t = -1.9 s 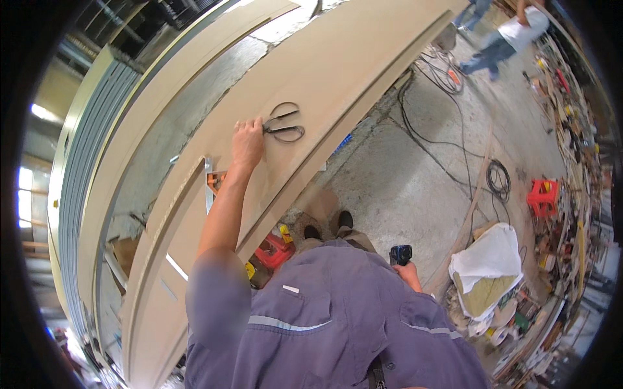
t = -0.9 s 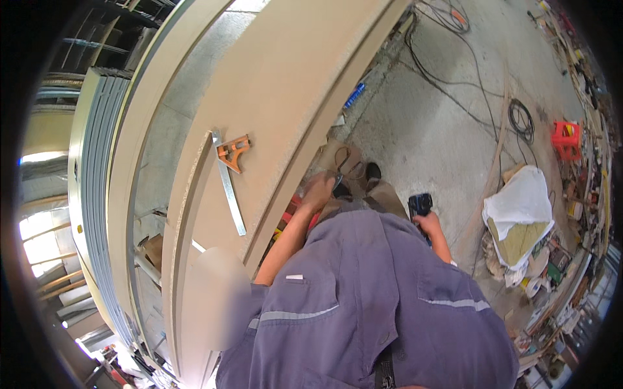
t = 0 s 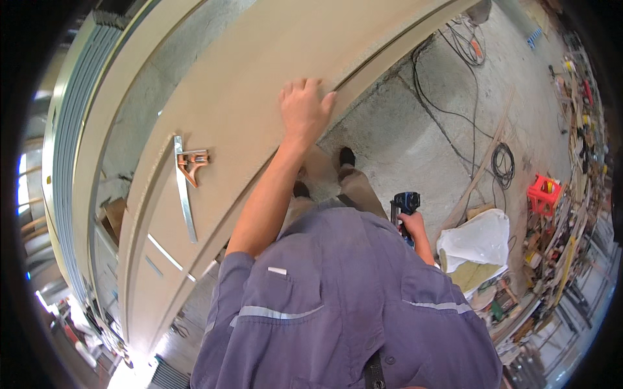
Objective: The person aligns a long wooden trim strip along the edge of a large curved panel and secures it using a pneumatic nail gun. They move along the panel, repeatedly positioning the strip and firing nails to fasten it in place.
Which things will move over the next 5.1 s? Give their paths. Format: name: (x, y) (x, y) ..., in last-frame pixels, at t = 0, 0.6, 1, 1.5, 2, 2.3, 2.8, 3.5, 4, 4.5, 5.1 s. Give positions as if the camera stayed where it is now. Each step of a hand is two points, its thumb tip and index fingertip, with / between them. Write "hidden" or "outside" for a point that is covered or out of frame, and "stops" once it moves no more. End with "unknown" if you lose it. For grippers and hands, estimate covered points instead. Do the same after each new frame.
blue pneumatic nail gun: (405, 208) (447, 141) (444, 112) (434, 85) (401, 63) (396, 64) (401, 72) (421, 116) (430, 233) (460, 181) (485, 139)
long wooden trim strip: (319, 97) (338, 77) (331, 79) (325, 81) (319, 89) (312, 94) (293, 116) (354, 73) (383, 57) (425, 37) (488, 0)
left hand: (330, 95)/(318, 82) (344, 85)/(334, 76) (345, 86)/(336, 77) (346, 85)/(337, 78) (346, 85)/(339, 77) (348, 85)/(340, 77) (342, 83)/(327, 76) (295, 113)/(285, 111) (309, 98)/(301, 98) (386, 38)/(373, 31) (442, 6)/outside
right hand: (399, 215)/(401, 219) (442, 147)/(441, 146) (445, 126)/(437, 114) (438, 99)/(431, 93) (403, 76)/(402, 74) (396, 79)/(398, 78) (399, 88)/(395, 82) (420, 136)/(421, 133) (421, 240)/(425, 245) (455, 188)/(455, 192) (481, 145)/(480, 150)

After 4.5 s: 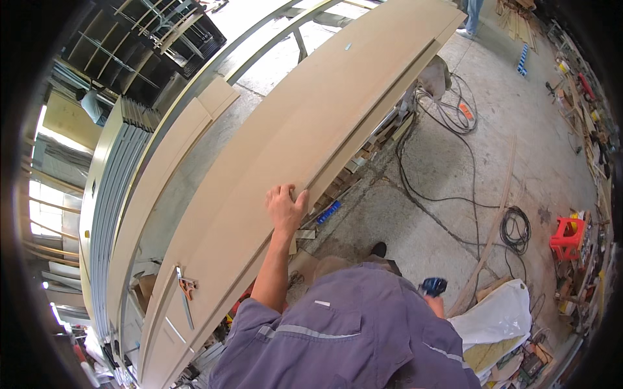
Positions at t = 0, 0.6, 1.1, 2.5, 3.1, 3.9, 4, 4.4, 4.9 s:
blue pneumatic nail gun: (432, 288) (462, 236) (481, 197) (482, 78) (468, 39) (450, 30) stops
long wooden trim strip: (278, 224) (332, 159) (382, 95) (404, 64) (399, 70) (389, 88) (384, 93) (366, 106) (339, 76)
left hand: (303, 191)/(292, 187) (367, 119)/(357, 114) (415, 64)/(407, 59) (427, 52)/(422, 48) (427, 52)/(423, 48) (429, 53)/(424, 49) (430, 53)/(425, 49) (428, 47)/(419, 43) (372, 67)/(358, 65)
right hand: (425, 296)/(426, 299) (456, 245)/(456, 249) (476, 206)/(479, 212) (484, 82)/(484, 83) (475, 43)/(469, 43) (455, 34)/(454, 36) (456, 34)/(454, 36) (458, 33)/(451, 33) (461, 33)/(452, 32)

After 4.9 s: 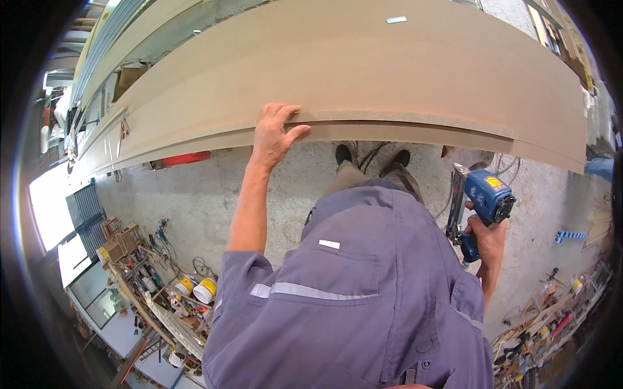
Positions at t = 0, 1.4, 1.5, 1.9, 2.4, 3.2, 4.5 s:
blue pneumatic nail gun: (482, 204) (501, 198) (502, 198) (503, 193) (524, 192) (544, 115) (536, 115)
long wooden trim strip: (245, 123) (253, 141) (254, 141) (243, 141) (224, 142) (291, 126) (253, 144)
left hand: (310, 127)/(301, 110) (412, 147)/(411, 131) (414, 149)/(414, 132) (418, 151)/(418, 134) (387, 145)/(385, 129) (383, 129)/(378, 117) (397, 98)/(385, 111)
right hand: (473, 219)/(476, 201) (488, 220)/(486, 205) (488, 219)/(486, 210) (486, 219)/(489, 214) (509, 203)/(506, 187) (534, 110)/(534, 111) (537, 126)/(535, 110)

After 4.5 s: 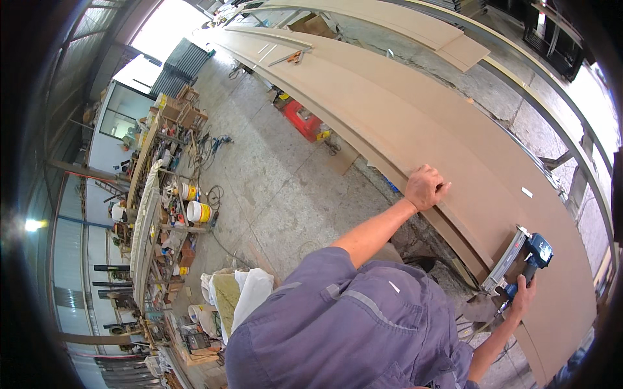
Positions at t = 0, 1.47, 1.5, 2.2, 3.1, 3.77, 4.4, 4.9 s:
long wooden trim strip: (370, 144) (367, 127) (366, 127) (361, 128) (369, 133) (370, 140) (365, 142) (340, 117)
left hand: (448, 185)/(438, 188) (333, 222)/(333, 226) (334, 207)/(334, 213) (124, 180)/(114, 139) (145, 163)/(146, 130) (318, 166)/(318, 160) (364, 151)/(361, 140) (381, 124)/(376, 111)
right hand: (522, 276)/(529, 268) (468, 207)/(473, 203) (469, 207)/(474, 203) (463, 204)/(467, 201) (467, 207)/(469, 205) (462, 205)/(465, 201) (462, 210)/(467, 205) (457, 217)/(461, 209)

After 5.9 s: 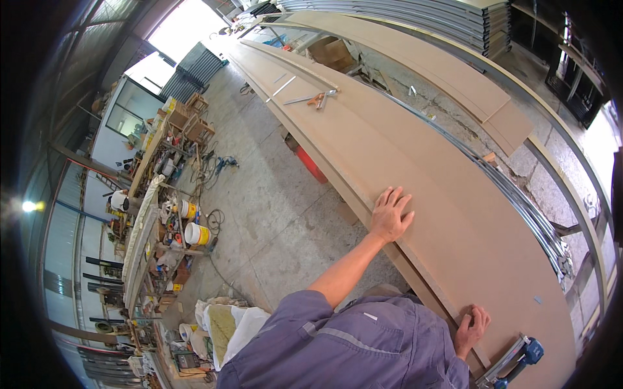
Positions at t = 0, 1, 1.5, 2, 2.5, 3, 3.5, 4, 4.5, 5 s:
long wooden trim strip: (366, 204) (365, 203) (363, 201) (364, 201) (364, 201) (364, 201) (364, 201) (365, 201) (362, 192) (371, 212)
left hand: (411, 213)/(408, 195) (411, 212)/(407, 195) (411, 212)/(407, 195) (410, 213)/(407, 195) (410, 213)/(407, 196) (410, 212)/(406, 195) (411, 212)/(407, 195) (411, 213)/(408, 195) (409, 211)/(407, 194) (398, 205)/(398, 189)

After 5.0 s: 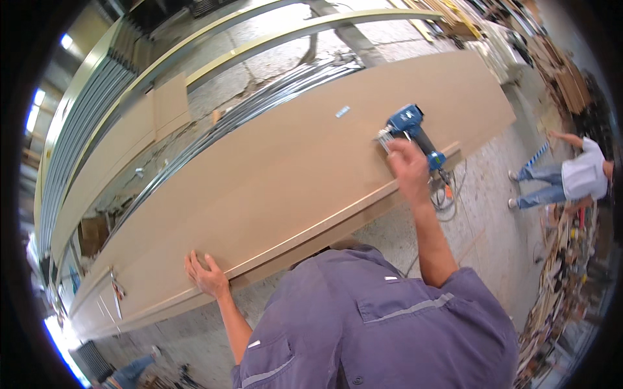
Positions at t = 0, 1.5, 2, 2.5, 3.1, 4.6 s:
blue pneumatic nail gun: (409, 133) (451, 237) (483, 190) (486, 162) stops
long wooden trim strip: (209, 285) (230, 275) (258, 262) (263, 260) (265, 257) (289, 246)
left hand: (207, 258)/(193, 253) (299, 243)/(293, 234) (309, 237)/(297, 230) (311, 240)/(299, 232) (314, 237)/(303, 228) (349, 218)/(338, 210)
right hand: (392, 155)/(390, 145) (451, 237)/(449, 225) (476, 196)/(473, 191) (481, 165)/(478, 167) (479, 162)/(478, 164) (475, 166)/(478, 172)

